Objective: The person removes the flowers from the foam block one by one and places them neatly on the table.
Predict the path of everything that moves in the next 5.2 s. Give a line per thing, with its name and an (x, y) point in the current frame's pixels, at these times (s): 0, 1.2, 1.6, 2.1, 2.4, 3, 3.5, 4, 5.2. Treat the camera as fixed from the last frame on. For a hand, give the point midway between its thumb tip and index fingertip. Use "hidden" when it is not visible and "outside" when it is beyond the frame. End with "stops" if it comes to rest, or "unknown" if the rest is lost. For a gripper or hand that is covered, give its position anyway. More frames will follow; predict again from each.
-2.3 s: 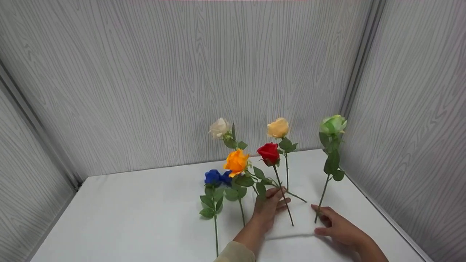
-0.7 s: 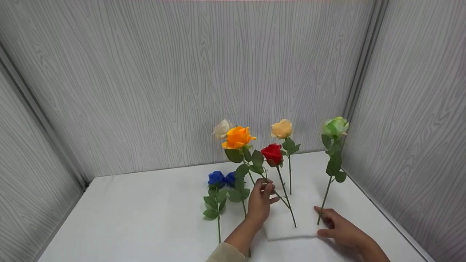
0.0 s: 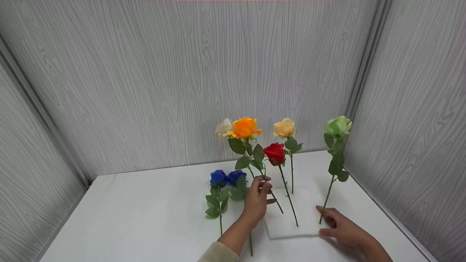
orange rose: (254, 158) (248, 161) (246, 163) (240, 165) (238, 165) (231, 170) (223, 172) (215, 175) (199, 183)
left hand: (268, 177) (255, 181) (251, 182) (247, 184) (242, 184) (233, 189) (224, 191) (217, 192) (200, 198)

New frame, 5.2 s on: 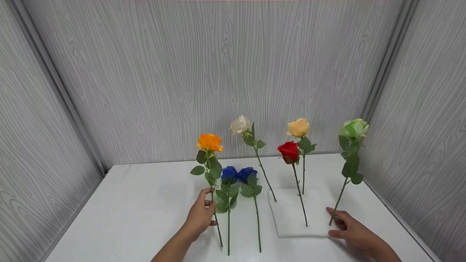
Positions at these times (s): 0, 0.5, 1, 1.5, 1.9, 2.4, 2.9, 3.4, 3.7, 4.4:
orange rose: (211, 177) (205, 185) (204, 192) (205, 197) (205, 200) (206, 200) stops
left hand: (212, 192) (205, 198) (202, 203) (201, 207) (201, 210) stops

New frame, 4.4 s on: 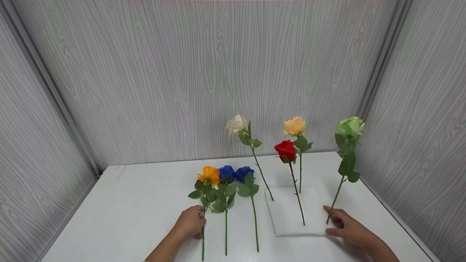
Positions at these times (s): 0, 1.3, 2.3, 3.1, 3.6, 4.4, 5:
red rose: (293, 175) (293, 175) (293, 175) (289, 183) (281, 184) (265, 179) (265, 174)
left hand: (201, 211) (242, 195) (296, 209) (299, 209) (297, 209) (289, 204) (283, 201)

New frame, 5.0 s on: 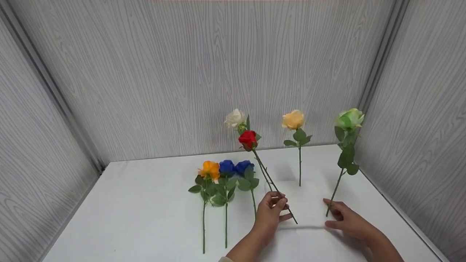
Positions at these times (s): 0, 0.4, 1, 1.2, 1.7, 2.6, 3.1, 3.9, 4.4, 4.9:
red rose: (264, 168) (266, 165) (261, 165) (260, 167) (253, 167) (248, 169) (240, 174) (229, 177) (222, 177) (214, 179)
left hand: (282, 194) (281, 192) (271, 192) (268, 193) (259, 193) (252, 196) (243, 197) (232, 199) (222, 199) (216, 199)

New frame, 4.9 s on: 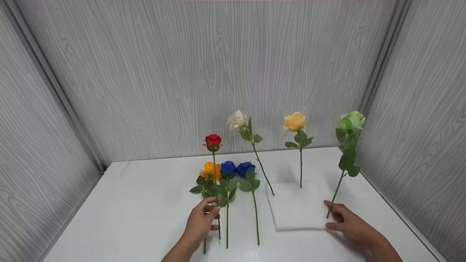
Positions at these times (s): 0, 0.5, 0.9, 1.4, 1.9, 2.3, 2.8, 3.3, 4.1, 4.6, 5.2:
red rose: (216, 180) (210, 182) (207, 185) (201, 187) (197, 193) (195, 195) (193, 197) (193, 199) (195, 202) stops
left hand: (217, 200) (211, 202) (207, 203) (200, 204) (196, 209) (194, 211) (192, 213) (191, 215) (191, 217) stops

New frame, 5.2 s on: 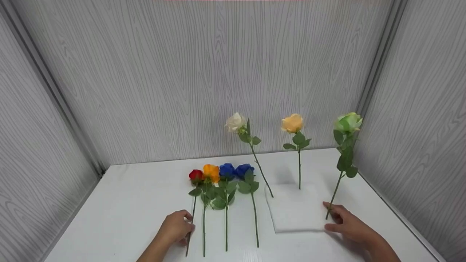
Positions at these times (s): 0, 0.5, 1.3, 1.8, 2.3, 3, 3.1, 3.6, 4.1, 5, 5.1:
white rose with pink center: (252, 148) (252, 148) (252, 148) (252, 148) (252, 148) (252, 148) (252, 148) (252, 148) (253, 149) (269, 167) (271, 169)
left hand: (190, 222) (189, 222) (192, 215) (217, 200) (244, 194) (261, 185) (262, 184) (264, 182) (266, 183) (272, 188) (271, 189)

